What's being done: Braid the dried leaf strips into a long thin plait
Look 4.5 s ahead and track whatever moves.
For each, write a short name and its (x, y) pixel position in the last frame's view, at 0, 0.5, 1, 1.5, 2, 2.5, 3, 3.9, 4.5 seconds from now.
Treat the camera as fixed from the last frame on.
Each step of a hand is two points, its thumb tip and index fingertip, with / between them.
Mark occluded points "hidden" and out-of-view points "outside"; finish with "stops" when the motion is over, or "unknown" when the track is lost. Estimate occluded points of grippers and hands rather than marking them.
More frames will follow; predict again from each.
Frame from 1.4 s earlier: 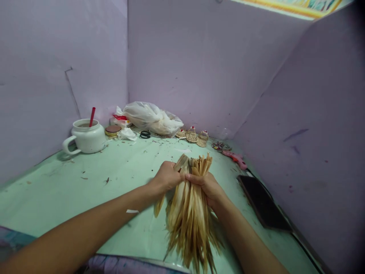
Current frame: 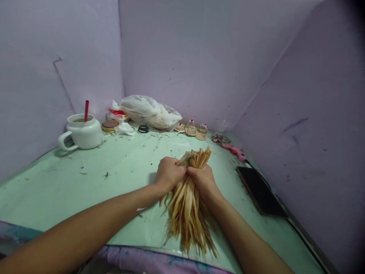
large bundle of dried leaf strips: (190, 199) (191, 198) (191, 198) (192, 197) (251, 194) (195, 197) stops
pale dried husk leaf: (175, 174) (171, 169) (175, 165) (170, 168) (151, 157) (178, 162) (169, 172) (170, 166) (166, 170)
left hand: (180, 169)/(179, 174) (184, 166)/(178, 168) (184, 170)/(178, 171) (187, 166)/(181, 168) (163, 147)/(162, 147) (183, 172)/(184, 165) (188, 160)/(183, 169) (182, 168)/(178, 167) (185, 162)/(180, 163)
right hand: (187, 170)/(187, 165) (186, 166)/(186, 161) (185, 170)/(186, 163) (190, 167)/(189, 163) (245, 153)/(234, 147) (185, 166)/(185, 159) (185, 167)/(184, 167) (185, 169)/(185, 162) (189, 169)/(187, 163)

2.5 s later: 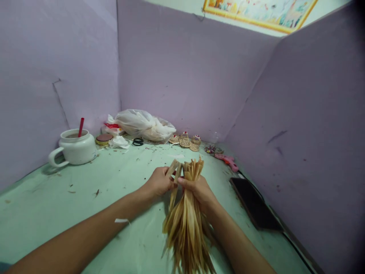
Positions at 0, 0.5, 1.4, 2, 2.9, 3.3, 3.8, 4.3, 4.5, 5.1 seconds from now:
pale dried husk leaf: (172, 178) (163, 189) (163, 182) (159, 187) (164, 184) (160, 188) (167, 200) (170, 196) (169, 196) (169, 203)
left hand: (177, 188)/(177, 181) (181, 175)/(177, 185) (176, 183)/(172, 184) (179, 177)/(173, 178) (184, 180)/(176, 180) (182, 180)/(174, 177) (184, 182)/(183, 190) (180, 183)/(174, 184) (180, 186)/(177, 184) (181, 186)/(179, 186)
right hand: (178, 182)/(179, 174) (178, 184)/(177, 184) (178, 185)/(178, 177) (182, 185)/(180, 178) (182, 185)/(176, 182) (187, 179)/(184, 176) (182, 180)/(186, 180) (183, 177)/(186, 178) (180, 178)/(183, 176) (183, 184)/(184, 179)

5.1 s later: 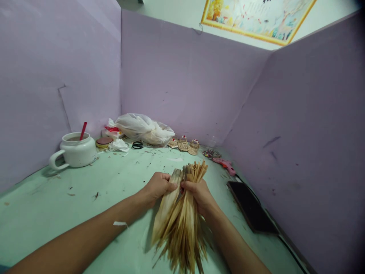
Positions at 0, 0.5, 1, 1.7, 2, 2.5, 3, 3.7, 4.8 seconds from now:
large bundle of dried leaf strips: (188, 215) (186, 215) (186, 218) (186, 218) (184, 217) (213, 198) (186, 217) (188, 217) (185, 214)
pale dried husk leaf: (168, 204) (169, 203) (168, 205) (170, 203) (172, 201) (168, 200) (164, 200) (174, 198) (173, 193)
left hand: (180, 187)/(178, 187) (178, 186)/(175, 187) (177, 186)/(173, 189) (179, 184)/(171, 188) (182, 184)/(175, 189) unknown
right hand: (182, 185)/(183, 181) (177, 185)/(178, 180) (178, 187)/(178, 179) (178, 186)/(179, 180) (180, 187)/(179, 181) (208, 173)/(211, 172) (179, 182)/(180, 178) (180, 183)/(181, 176) (178, 184)/(180, 179)

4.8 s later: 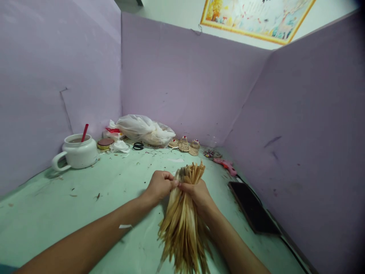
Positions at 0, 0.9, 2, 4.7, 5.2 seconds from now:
large bundle of dried leaf strips: (185, 215) (209, 204) (181, 211) (139, 162) (136, 170)
pale dried husk leaf: (174, 194) (136, 153) hidden hidden hidden
left hand: (178, 183)/(174, 186) (145, 146)/(145, 147) (193, 190)/(188, 182) (155, 155)/(155, 153) (156, 158)/(154, 158)
right hand: (179, 185)/(181, 180) (201, 175)/(205, 175) (186, 179)/(186, 173) unknown

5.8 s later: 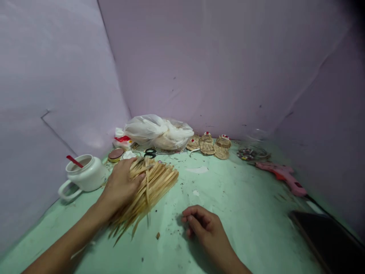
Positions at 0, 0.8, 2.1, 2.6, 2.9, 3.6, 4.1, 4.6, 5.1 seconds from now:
large bundle of dried leaf strips: (141, 193) (126, 213) stops
small bunch of dried leaf strips: hidden hidden (190, 233) (206, 250) (212, 254) (200, 265) (199, 265) outside (210, 265)
left hand: (145, 174)/(139, 161) (175, 232)/(180, 200) (194, 250)/(185, 263) (185, 208)/(191, 195) (197, 218)/(194, 233) (201, 226)/(197, 221) (199, 217)/(191, 218) (180, 200)/(180, 202) (159, 187)/(160, 190)
right hand: (186, 216)/(185, 218) (197, 229)/(188, 224) (209, 211)/(198, 210) (204, 215)/(196, 213) (210, 211)/(198, 211) (196, 221)/(187, 213) (190, 223)/(182, 216) (198, 221)/(198, 231) (210, 215)/(209, 222)

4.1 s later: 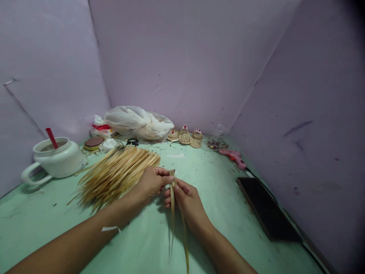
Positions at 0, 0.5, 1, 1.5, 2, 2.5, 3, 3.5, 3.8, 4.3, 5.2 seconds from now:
small bunch of dried leaf strips: (176, 209) (180, 215) (184, 206) (184, 206) (175, 203) (175, 208) (173, 210) (175, 206) (175, 206) (189, 211) (181, 206)
left hand: (177, 178)/(171, 180) (162, 170)/(162, 173) (143, 166)/(143, 168) (153, 166)/(152, 163) (183, 187)/(177, 191) (178, 187)/(176, 191) (177, 186)/(174, 190) (178, 183)/(173, 190) (178, 187)/(175, 192) (155, 166)/(152, 169) (176, 197)/(176, 203)
right hand: (170, 182)/(164, 181) (177, 180)/(176, 188) (185, 175)/(184, 180) (184, 175)/(182, 180) (186, 175)/(180, 175) (184, 176)/(180, 178) (179, 179)/(176, 180) (182, 177)/(179, 180) (185, 175)/(182, 176) (190, 175)/(189, 176) (188, 175)/(184, 175)

